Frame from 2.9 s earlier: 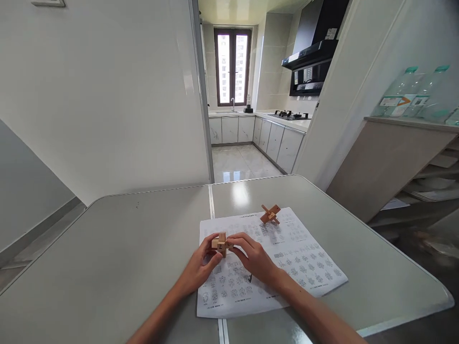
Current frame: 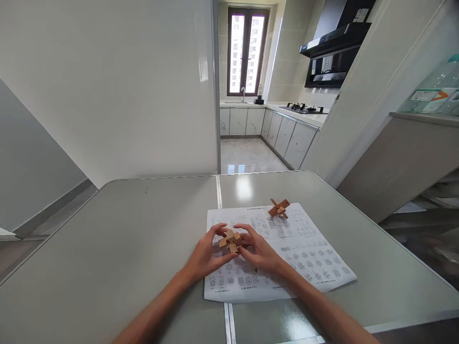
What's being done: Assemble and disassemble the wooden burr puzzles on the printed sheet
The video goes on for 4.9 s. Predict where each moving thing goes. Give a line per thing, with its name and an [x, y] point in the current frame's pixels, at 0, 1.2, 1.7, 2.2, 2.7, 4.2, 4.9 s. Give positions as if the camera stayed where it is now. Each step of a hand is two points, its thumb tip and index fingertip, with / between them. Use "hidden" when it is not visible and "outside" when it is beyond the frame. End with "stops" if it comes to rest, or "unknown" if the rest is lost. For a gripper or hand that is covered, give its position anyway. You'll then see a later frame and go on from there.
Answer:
light wooden notched block: [230, 242] [215, 231] [214, 230] hidden hidden [213, 233] hidden
light wooden notched block: [232, 241] [236, 236] [230, 241] [227, 239] hidden [217, 231] hidden
light wooden notched block: [234, 243] [242, 231] [236, 236] [235, 239] [232, 244] [229, 231] [224, 232]
left hand: [236, 255]/[228, 226] [222, 237]/[213, 220] [230, 246]/[230, 241] [227, 243]/[230, 244] [228, 244]/[228, 243] [219, 242]/[214, 232] [223, 243]/[231, 228]
right hand: [237, 249]/[232, 229] [247, 226]/[245, 233] [240, 235]/[238, 238] [240, 243]/[235, 234] [240, 251]/[233, 238] [241, 243]/[236, 232] [242, 233]/[240, 226]

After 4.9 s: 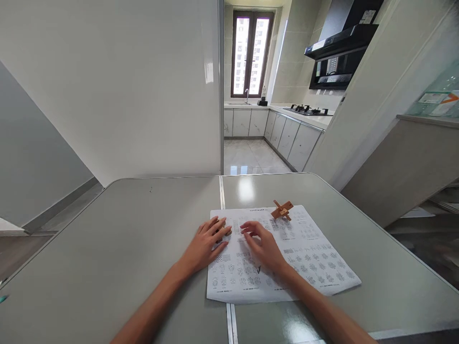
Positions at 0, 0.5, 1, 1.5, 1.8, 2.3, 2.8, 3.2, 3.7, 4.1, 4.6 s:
light wooden notched block: hidden hidden hidden [215, 238] [213, 234] [209, 228] stops
light wooden notched block: [229, 230] [225, 231] [224, 232] [221, 224] stops
brown wooden slat with side notch: [283, 211] [283, 211] [282, 212] [249, 218] [235, 237] [231, 246] [231, 247] [231, 248] [230, 250] [231, 243] [229, 245]
brown slotted wooden slat: [283, 211] [283, 211] [282, 212] [249, 217] [241, 237] [234, 245] stops
brown slotted wooden slat: [283, 211] [283, 211] [282, 212] [249, 218] [239, 240] [235, 248] [235, 247] [235, 247] [234, 249] [235, 244] [233, 247]
left hand: [226, 243]/[234, 228] [224, 240]/[228, 229] [223, 237]/[225, 228] [225, 239]/[225, 223] [233, 258]/[230, 226] [240, 269]/[234, 228] [241, 266]/[235, 230] [240, 266]/[236, 230] [239, 270]/[235, 232] [239, 266]/[229, 223] [238, 264]/[232, 228]
right hand: [245, 234]/[243, 226] [270, 217]/[280, 211] [272, 214]/[280, 211] [255, 223]/[255, 235] [249, 236]/[256, 247] [245, 240]/[246, 246] [243, 239]/[243, 242] [242, 239]/[242, 242] [241, 242]/[241, 244] [244, 239]/[242, 235] [242, 243]/[243, 243]

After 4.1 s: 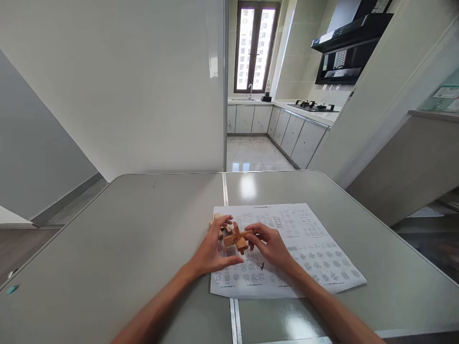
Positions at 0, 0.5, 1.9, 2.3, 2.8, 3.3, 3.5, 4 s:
brown wooden slat with side notch: [235, 239] [233, 240] [234, 236] [234, 239] [236, 240] [221, 223] [228, 230] [236, 236]
brown slotted wooden slat: [238, 239] [236, 240] [237, 238] [242, 242] [239, 239] [225, 223] [232, 228] [243, 233]
left hand: [243, 262]/[233, 219] [241, 260]/[236, 224] [230, 230]/[230, 234] [235, 236]/[228, 240] [234, 234]/[228, 239] [218, 217]/[212, 224] [225, 222]/[220, 229] [237, 237]/[233, 238]
right hand: [248, 236]/[245, 232] [245, 239]/[247, 239] [244, 246]/[246, 243] [240, 262]/[239, 226] [244, 256]/[242, 222] [244, 249]/[245, 219] [242, 252]/[240, 222] [240, 256]/[245, 216]

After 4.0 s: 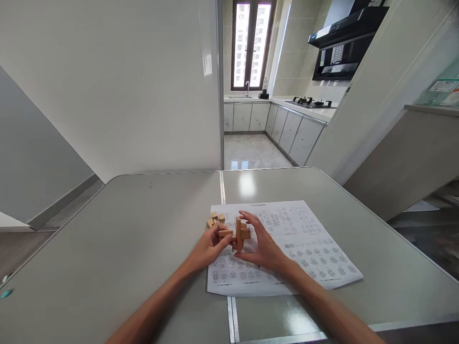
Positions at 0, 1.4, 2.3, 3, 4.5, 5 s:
brown wooden slat with side notch: [232, 235] [230, 242] [229, 240] [225, 227] [223, 254] [223, 250]
brown slotted wooden slat: [239, 238] [243, 243] [243, 243] [249, 230] [241, 239] [240, 236]
left hand: [233, 236]/[230, 237] [226, 241]/[218, 242] [224, 240]/[216, 240] [216, 223]/[212, 229] [225, 233]/[219, 243] [213, 219]/[208, 230]
right hand: [236, 255]/[241, 215] [243, 257]/[237, 227] [242, 252]/[237, 225] [244, 243]/[248, 215] [237, 260]/[235, 226] [236, 256]/[233, 224]

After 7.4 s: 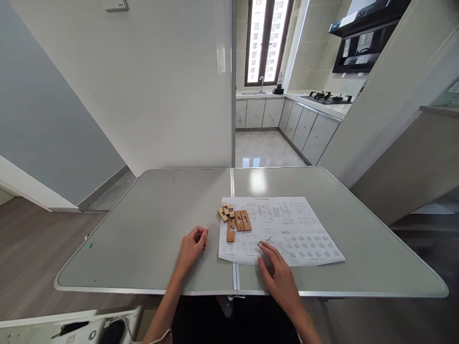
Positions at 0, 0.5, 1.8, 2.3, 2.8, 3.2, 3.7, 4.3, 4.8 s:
brown wooden slat with side notch: [231, 230] [231, 230] [231, 230] [231, 230] [233, 227] [240, 226] [243, 223] [231, 218] [231, 219]
brown slotted wooden slat: [239, 221] [239, 221] [239, 221] [239, 221] [240, 219] [247, 218] [249, 217] [237, 213] [238, 215]
brown slotted wooden slat: [246, 220] [246, 220] [246, 220] [246, 220] [246, 219] [254, 218] [255, 215] [243, 211] [244, 213]
left hand: [208, 230]/[206, 239] [209, 230]/[207, 239] [211, 234]/[210, 242] [211, 233]/[210, 241] [214, 233]/[211, 240] [233, 223]/[233, 209] [234, 217]/[236, 209] [236, 243]/[237, 229] [262, 262]/[265, 243]
right hand: [261, 260]/[258, 246] [262, 260]/[257, 250] [261, 259]/[258, 250] [232, 256]/[230, 234] [228, 254]/[226, 235] [239, 250]/[237, 232] [245, 242]/[243, 224] [242, 229]/[237, 215] [259, 249]/[257, 244]

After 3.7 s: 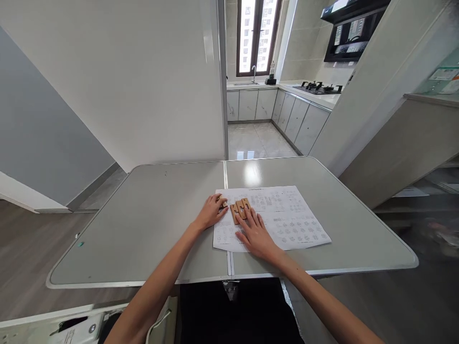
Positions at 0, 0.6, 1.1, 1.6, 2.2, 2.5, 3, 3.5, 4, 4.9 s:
light wooden notched block: hidden hidden hidden [238, 242] [224, 238] [219, 246] [227, 249] [229, 249] [228, 250] [233, 258]
light wooden notched block: hidden hidden hidden [253, 238] [246, 245] [237, 252] [243, 252] [244, 253] [239, 253] [236, 267]
brown wooden slat with side notch: [235, 214] [224, 210] stops
brown slotted wooden slat: [241, 208] [230, 205] stops
brown slotted wooden slat: [247, 206] [235, 203] stops
left hand: [227, 209]/[228, 201] [229, 233]/[229, 220] [254, 250]/[257, 231] [240, 256]/[235, 226] [217, 240]/[229, 231] [213, 237]/[230, 241] [223, 254]/[228, 236] [223, 250]/[231, 236] [222, 258]/[226, 233] [231, 263]/[236, 247]
right hand: [238, 232]/[236, 215] [234, 220]/[230, 207] [251, 237]/[250, 233] [253, 244]/[254, 239] [252, 246]/[246, 242] [244, 252]/[240, 247] [251, 254]/[246, 248] [253, 252]/[247, 249] [252, 252]/[242, 256] [246, 262]/[243, 264]

